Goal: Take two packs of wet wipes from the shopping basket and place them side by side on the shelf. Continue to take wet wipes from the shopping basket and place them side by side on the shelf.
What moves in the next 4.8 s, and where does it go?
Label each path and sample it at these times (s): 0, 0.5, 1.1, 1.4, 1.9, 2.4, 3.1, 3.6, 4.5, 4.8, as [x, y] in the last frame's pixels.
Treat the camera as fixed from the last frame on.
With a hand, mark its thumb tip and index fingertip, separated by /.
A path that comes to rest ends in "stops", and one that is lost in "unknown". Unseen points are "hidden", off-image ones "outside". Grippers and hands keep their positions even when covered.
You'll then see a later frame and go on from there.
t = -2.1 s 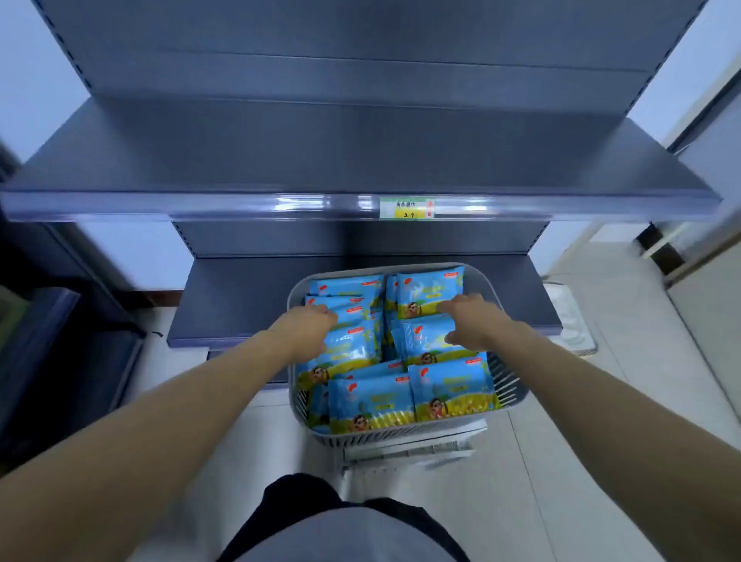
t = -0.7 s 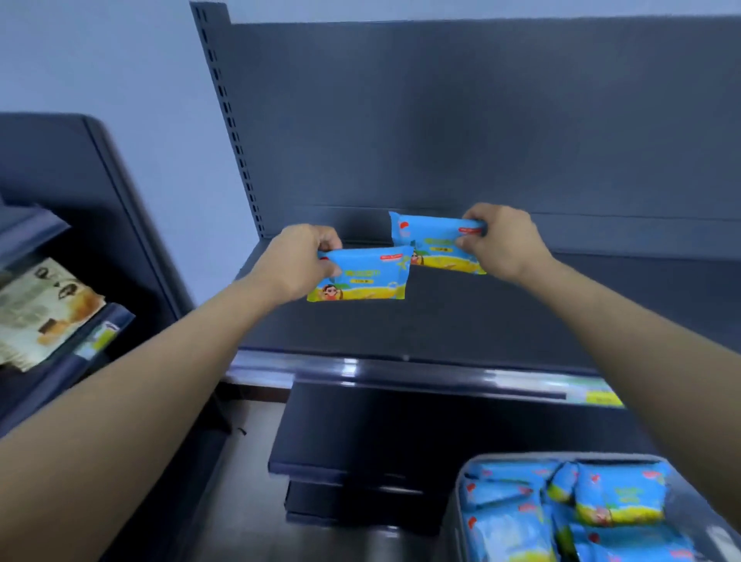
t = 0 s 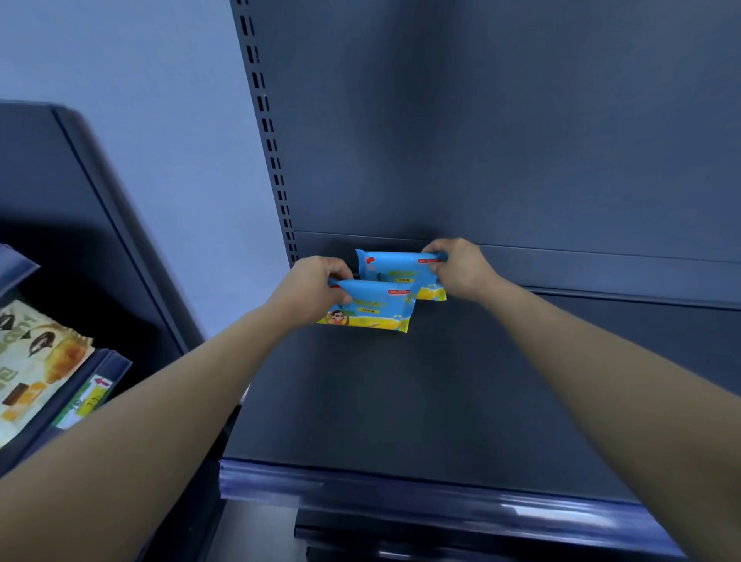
blue and yellow wet wipes pack: [370, 305] [377, 283] [385, 288] [382, 305] stops
blue and yellow wet wipes pack: [401, 273] [395, 253] [393, 252] [389, 257] stops
blue and yellow wet wipes pack: outside outside outside outside outside outside outside outside [568, 494] [430, 383]
blue and yellow wet wipes pack: outside outside outside outside outside outside outside outside [694, 423] [510, 318]
left hand: [345, 297]/[351, 287] [358, 273]/[359, 258] [360, 277]/[356, 245] [376, 266]/[375, 242] [609, 384]/[614, 339] outside outside outside outside/[569, 541] [418, 416]/[408, 393]
right hand: [436, 260]/[422, 259] [431, 250]/[433, 241] [445, 252]/[442, 247] [450, 272]/[450, 258] [638, 377]/[641, 336] outside outside outside outside [563, 331]/[560, 313]

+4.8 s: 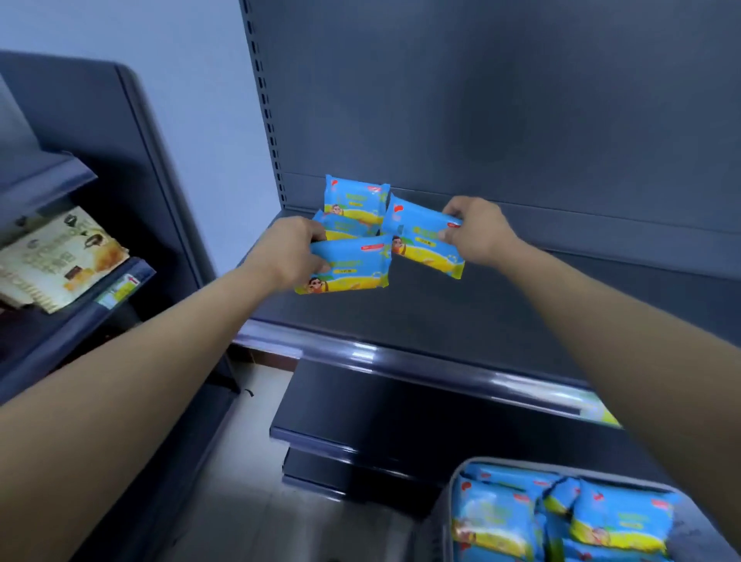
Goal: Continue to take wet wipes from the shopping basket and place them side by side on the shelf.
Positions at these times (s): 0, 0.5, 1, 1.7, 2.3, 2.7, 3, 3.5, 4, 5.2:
blue and yellow wet wipes pack: [347, 264] [322, 251] [336, 245] [324, 232] stops
blue and yellow wet wipes pack: [424, 236] [349, 229] [351, 221] [340, 217] stops
blue and yellow wet wipes pack: outside outside outside outside outside outside outside outside [409, 371] [321, 266]
blue and yellow wet wipes pack: outside outside outside outside outside outside outside outside [533, 326] [336, 234]
left hand: [324, 268]/[320, 254] [305, 245]/[304, 234] [318, 232]/[319, 211] [383, 229]/[384, 200] outside/[633, 506] outside outside outside [392, 380]/[381, 366] [300, 261]/[297, 243]
right hand: [441, 231]/[443, 221] [363, 224]/[361, 216] [386, 213]/[373, 203] [426, 219]/[425, 195] [686, 525]/[665, 473] outside outside outside [557, 327]/[568, 313] [361, 235]/[356, 227]

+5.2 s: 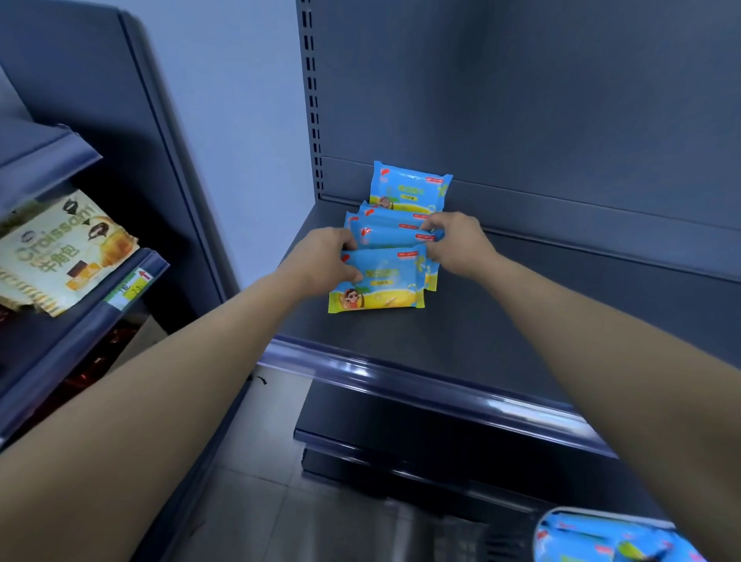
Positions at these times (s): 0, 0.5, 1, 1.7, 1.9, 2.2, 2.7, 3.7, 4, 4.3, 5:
blue and yellow wet wipes pack: [379, 279] [389, 277] [371, 250] stops
blue and yellow wet wipes pack: outside outside outside outside outside outside outside [361, 308] [367, 301] [372, 298] [395, 315]
blue and yellow wet wipes pack: outside outside outside outside outside outside outside [425, 298] [398, 262] [401, 262] [433, 287]
left hand: [360, 276]/[355, 253] [372, 268]/[366, 235] [506, 314]/[512, 277] outside outside outside outside [329, 286]/[336, 276] [342, 292]/[345, 279] [357, 295]/[351, 254] [675, 430]/[686, 373]
right hand: [430, 244]/[421, 232] [460, 243]/[445, 226] [568, 306]/[564, 266] outside outside outside outside [432, 290]/[429, 269] [428, 270]/[420, 251] [453, 272]/[430, 238] [718, 428]/[714, 384]

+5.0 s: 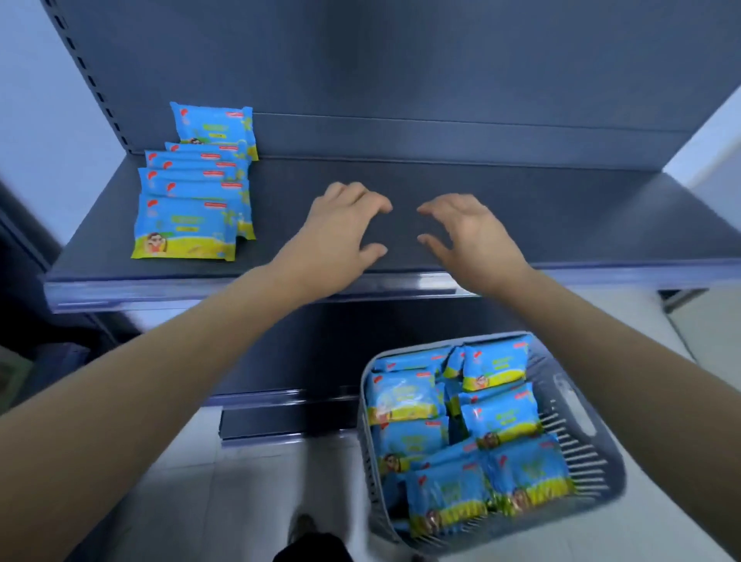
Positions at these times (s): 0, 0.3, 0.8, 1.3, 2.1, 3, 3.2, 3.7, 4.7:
blue and yellow wet wipes pack: [447, 495] [447, 495] [447, 495] [450, 491] [440, 359] [306, 171] [300, 166] stops
blue and yellow wet wipes pack: [501, 416] [501, 416] [501, 416] [506, 424] [450, 268] [315, 143] [311, 142] [318, 136] [310, 146]
left hand: [386, 242]/[388, 203] [481, 362]/[485, 330] [460, 477]/[455, 463] [455, 496]/[440, 452] [430, 362]/[429, 346] [291, 158]/[295, 150] [288, 154]/[287, 144] [292, 148]/[287, 129] [497, 208]/[495, 168]
right hand: [423, 239]/[423, 213] [514, 336]/[504, 314] [539, 425]/[515, 389] [532, 419]/[519, 399] [493, 265]/[485, 254] [338, 124]/[329, 123] [337, 124]/[330, 121] [348, 118]/[343, 113] [510, 200]/[508, 174]

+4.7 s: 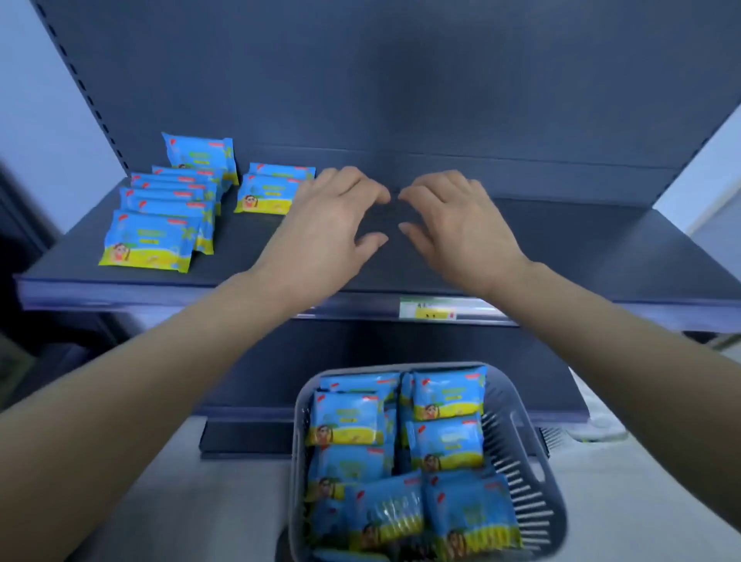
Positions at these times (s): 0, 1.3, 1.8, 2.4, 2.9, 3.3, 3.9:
blue and yellow wet wipes pack: [386, 510] [375, 520] [316, 322] [271, 221] [260, 211] [245, 203] [263, 195]
blue and yellow wet wipes pack: [472, 516] [475, 518] [409, 284] [339, 191] [293, 221] [284, 219] [269, 213]
left hand: [384, 233]/[383, 196] [374, 512]/[370, 495] [302, 330]/[293, 317] [246, 210]/[242, 196] [249, 195]/[246, 177] [223, 173]/[232, 160] [325, 252]/[328, 223]
right hand: [410, 227]/[411, 203] [494, 506]/[484, 487] [434, 282]/[428, 274] [352, 172]/[348, 168] [296, 205]/[299, 196] [290, 197]/[298, 172] [367, 241]/[366, 198]

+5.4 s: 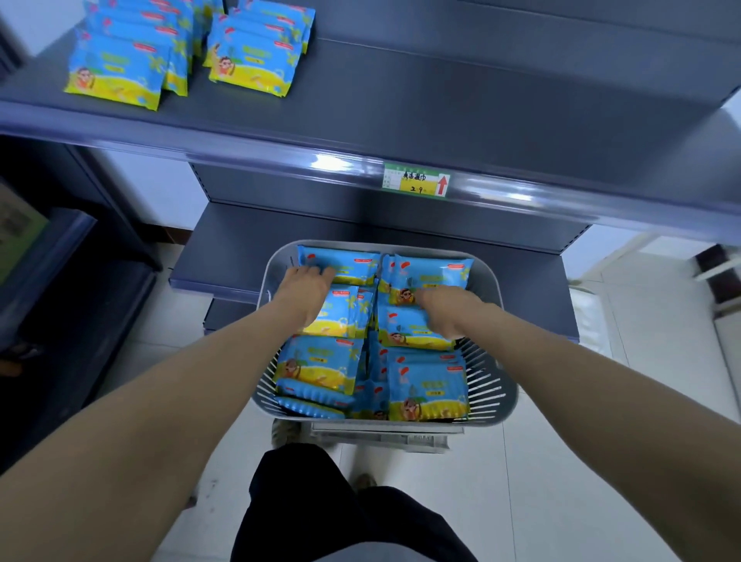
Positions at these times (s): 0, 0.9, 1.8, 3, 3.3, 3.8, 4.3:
blue and yellow wet wipes pack: [326, 311] [246, 77] [235, 69] [234, 79] stops
blue and yellow wet wipes pack: [415, 326] [336, 62] [263, 35] [257, 37] stops
left hand: [303, 297]/[322, 271] [219, 61]/[226, 43] [222, 55]/[226, 24] [347, 252]/[357, 223] [341, 321]/[350, 294] [321, 355]/[334, 323] [310, 361]/[328, 340]
right hand: [438, 312]/[422, 301] [355, 49]/[348, 34] [275, 28]/[266, 15] [413, 244]/[411, 221] [419, 320]/[413, 293] [427, 382]/[420, 359] [433, 381]/[423, 364]

